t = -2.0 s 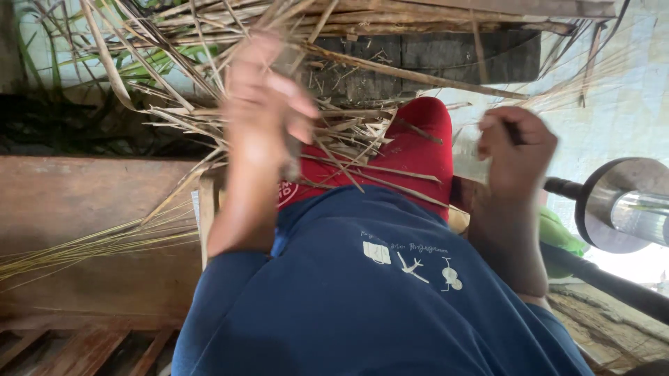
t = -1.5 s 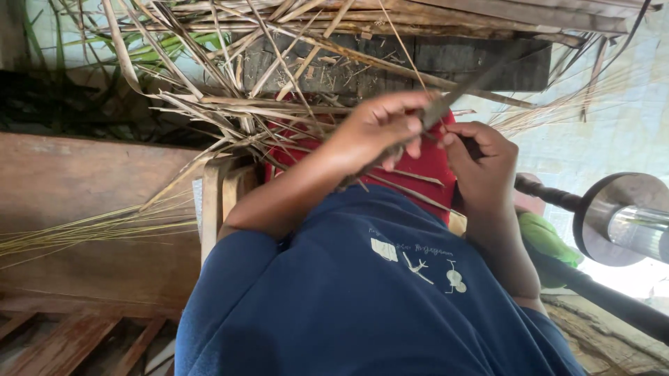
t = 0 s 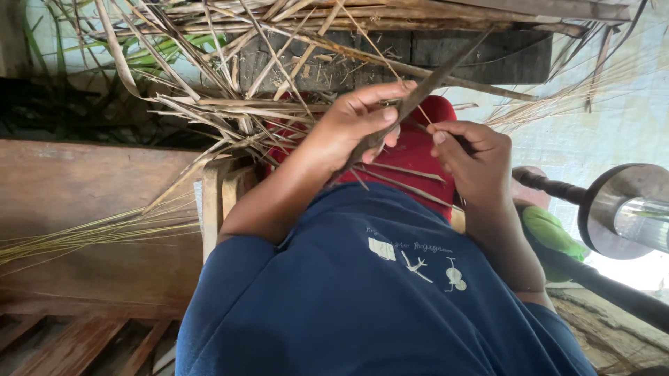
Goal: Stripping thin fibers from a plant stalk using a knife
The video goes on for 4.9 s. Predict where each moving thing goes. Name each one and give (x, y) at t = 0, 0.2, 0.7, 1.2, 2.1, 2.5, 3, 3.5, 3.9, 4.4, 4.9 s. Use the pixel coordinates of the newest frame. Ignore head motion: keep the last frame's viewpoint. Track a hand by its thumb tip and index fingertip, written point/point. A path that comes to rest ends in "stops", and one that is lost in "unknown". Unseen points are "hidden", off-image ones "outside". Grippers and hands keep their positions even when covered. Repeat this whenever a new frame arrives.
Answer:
long dark knife: (410, 102) (416, 118) (286, 79) (420, 129) (413, 117) (324, 84) (421, 115) (426, 133) (402, 112) (316, 78) (430, 132)
thin tan plant stalk: (389, 66) (391, 69) (467, 70) (405, 68) (398, 71) (396, 83) (407, 67) (408, 67) (406, 70) (479, 73) (403, 59)
left hand: (397, 114)/(415, 83) (401, 129)/(418, 100) (279, 52)/(272, 8) (407, 134)/(425, 103) (394, 131)/(411, 101) (326, 70)/(331, 38) (404, 126)/(420, 99) (411, 140)/(430, 112) (396, 114)/(411, 89) (313, 65)/(315, 37) (416, 138)/(433, 111)
right hand: (438, 132)/(436, 127) (438, 133)/(435, 130) (468, 127)/(456, 126) (434, 131)/(427, 132) (433, 139)/(425, 139) (443, 139)/(433, 141) (433, 128)/(427, 126) (436, 131)/(427, 138) (433, 134)/(426, 130) (476, 129)/(468, 126) (441, 125)/(438, 133)

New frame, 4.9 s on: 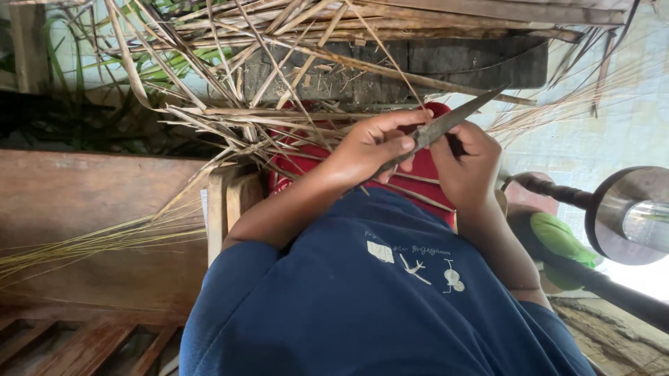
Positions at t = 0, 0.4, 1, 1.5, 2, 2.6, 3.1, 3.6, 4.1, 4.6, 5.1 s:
long dark knife: (424, 136) (430, 133) (403, 76) (416, 103) (428, 109) (355, 96) (400, 106) (410, 117) (371, 101) (246, 102) (412, 105)
thin tan plant stalk: (396, 66) (402, 65) (420, 69) (408, 65) (404, 65) (420, 58) (421, 54) (380, 64) (354, 73) (466, 78) (403, 48)
left hand: (412, 142)/(427, 115) (418, 138)/(434, 112) (389, 96)/(393, 63) (403, 111)/(416, 85) (410, 120)/(424, 92) (363, 105)/(370, 56) (388, 121)/(389, 96) (401, 125)/(413, 97) (356, 113)/(368, 86) (242, 60)/(233, 40) (395, 119)/(404, 73)
right hand: (436, 128)/(432, 136) (433, 122)/(427, 131) (448, 118)/(442, 114) (441, 121)/(437, 113) (446, 120)/(442, 110) (465, 116)/(463, 106) (450, 111)/(451, 106) (435, 121)/(435, 117) (439, 129)/(438, 128) (522, 124)/(507, 138) (444, 119)/(446, 116)

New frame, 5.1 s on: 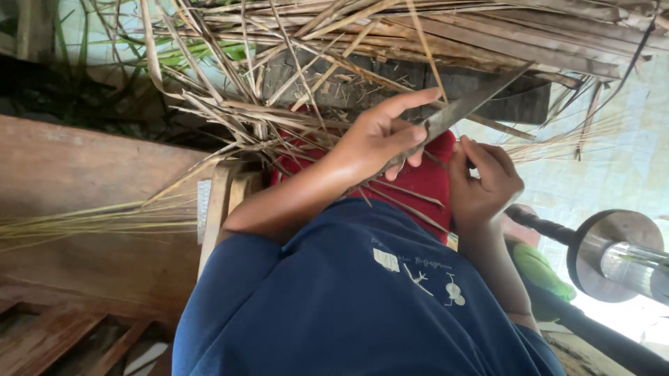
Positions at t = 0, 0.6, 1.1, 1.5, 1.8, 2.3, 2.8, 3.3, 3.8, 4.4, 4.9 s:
long dark knife: (439, 123) (413, 107) (389, 98) (260, 84) (384, 117) (435, 142) (424, 136) (417, 118) (401, 109) (420, 138) (428, 146)
thin tan plant stalk: (434, 70) (404, 73) (399, 92) (500, 91) (466, 81) (423, 83) (412, 88) (407, 88) (396, 83) (414, 89) (421, 87)
left hand: (421, 134)/(436, 92) (398, 115)/(413, 89) (379, 105)/(390, 85) (260, 40)/(252, 17) (384, 125)/(395, 85) (426, 142)/(447, 116) (413, 137)/(429, 116) (401, 124)/(416, 105) (388, 112)/(401, 94) (408, 139)/(425, 120) (416, 148)/(432, 129)
right hand: (462, 140)/(465, 138) (447, 141)/(450, 140) (456, 154)/(455, 151) (500, 150)/(501, 148) (462, 139)/(463, 132) (446, 137)/(445, 144) (436, 148)/(432, 147) (433, 150)/(429, 145) (424, 157)/(430, 145) (435, 151)/(426, 149) (434, 154)/(428, 155)

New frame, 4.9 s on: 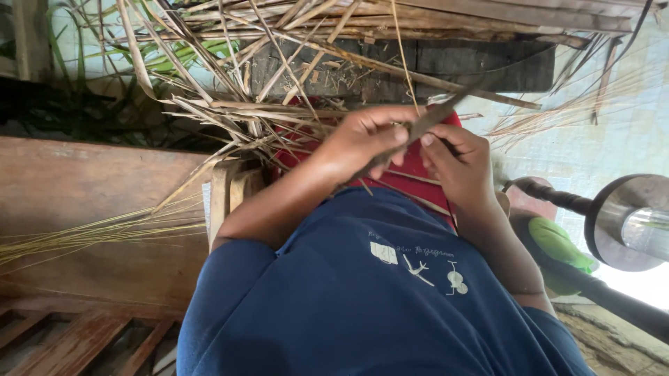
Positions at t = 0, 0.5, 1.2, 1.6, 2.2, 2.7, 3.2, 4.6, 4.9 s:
long dark knife: (418, 128) (384, 108) (371, 89) (381, 106) (428, 125) (426, 129) (429, 136) (421, 130) (422, 135)
thin tan plant stalk: (406, 67) (397, 72) (422, 63) (429, 68) (396, 65) (379, 68) (392, 67) stops
left hand: (405, 133)/(421, 111) (385, 104)/(399, 79) (366, 93)/(373, 59) (374, 99)/(383, 77) (419, 129)/(432, 100) (418, 130)/(432, 103) (418, 141)/(437, 112) (406, 133)/(425, 107) (410, 138)/(430, 112)
right hand: (427, 137)/(421, 138) (427, 143)/(420, 140) (436, 131)/(425, 127) (435, 121)/(428, 118) (438, 119)/(432, 113) (435, 122)/(436, 112) (436, 132)/(442, 153) (427, 132)/(426, 134) (429, 131)/(426, 134)

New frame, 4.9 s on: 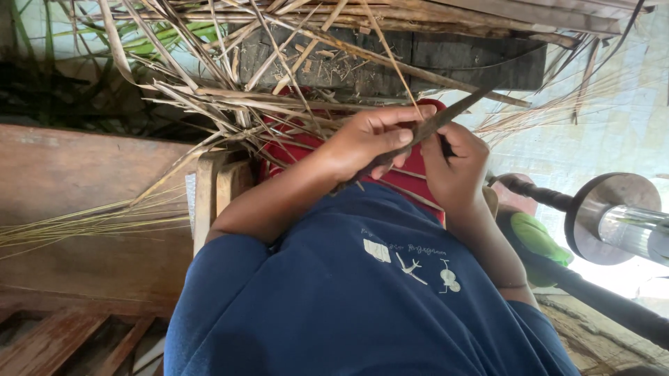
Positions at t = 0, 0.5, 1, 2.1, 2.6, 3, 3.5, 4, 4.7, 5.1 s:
long dark knife: (422, 133) (415, 117) (415, 127) (389, 86) (381, 102) (377, 84) (419, 126) (425, 137) (418, 131) (397, 119)
thin tan plant stalk: (395, 65) (401, 69) (399, 67) (384, 65) (397, 63) (368, 63) (393, 69) (391, 73) (415, 76) (407, 75)
left hand: (410, 135)/(431, 109) (407, 133)/(426, 111) (401, 130)/(419, 103) (376, 94)/(390, 69) (376, 103)/(388, 69) (369, 91)/(380, 69) (408, 132)/(421, 104) (415, 142)/(432, 114) (406, 131)/(424, 106) (399, 115)/(411, 92)
right hand: (429, 129)/(426, 131) (429, 128)/(419, 135) (428, 129)/(423, 130) (424, 131)/(426, 124) (424, 132)/(420, 126) (415, 136)/(418, 124) (430, 123)/(422, 133) (429, 126)/(424, 137) (424, 131)/(425, 137) (418, 130)/(412, 131)

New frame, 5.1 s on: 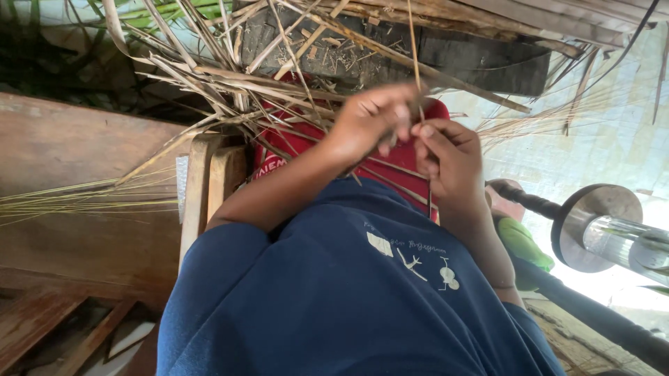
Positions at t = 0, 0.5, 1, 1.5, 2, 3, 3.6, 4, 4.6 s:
long dark knife: (402, 113) (406, 96) (408, 97) (420, 118) (415, 119) (412, 118) (401, 100) (408, 108) (405, 98)
thin tan plant stalk: (416, 69) (401, 69) (393, 64) (392, 64) (380, 62) (384, 61) (397, 61) stops
left hand: (405, 109)/(419, 86) (392, 104)/(407, 79) (395, 103)/(411, 78) (406, 123)/(423, 97) (398, 125)/(415, 103) (399, 120)/(412, 97) (389, 102)/(403, 76) (396, 111)/(415, 88) (391, 104)/(407, 81)
right hand: (423, 126)/(416, 127) (423, 132)/(422, 126) (411, 127)/(420, 114) (418, 126)/(417, 123) (416, 128)/(418, 124) (427, 121)/(422, 111) (419, 124)/(415, 119) (419, 124)/(413, 122) (422, 133)/(415, 129)

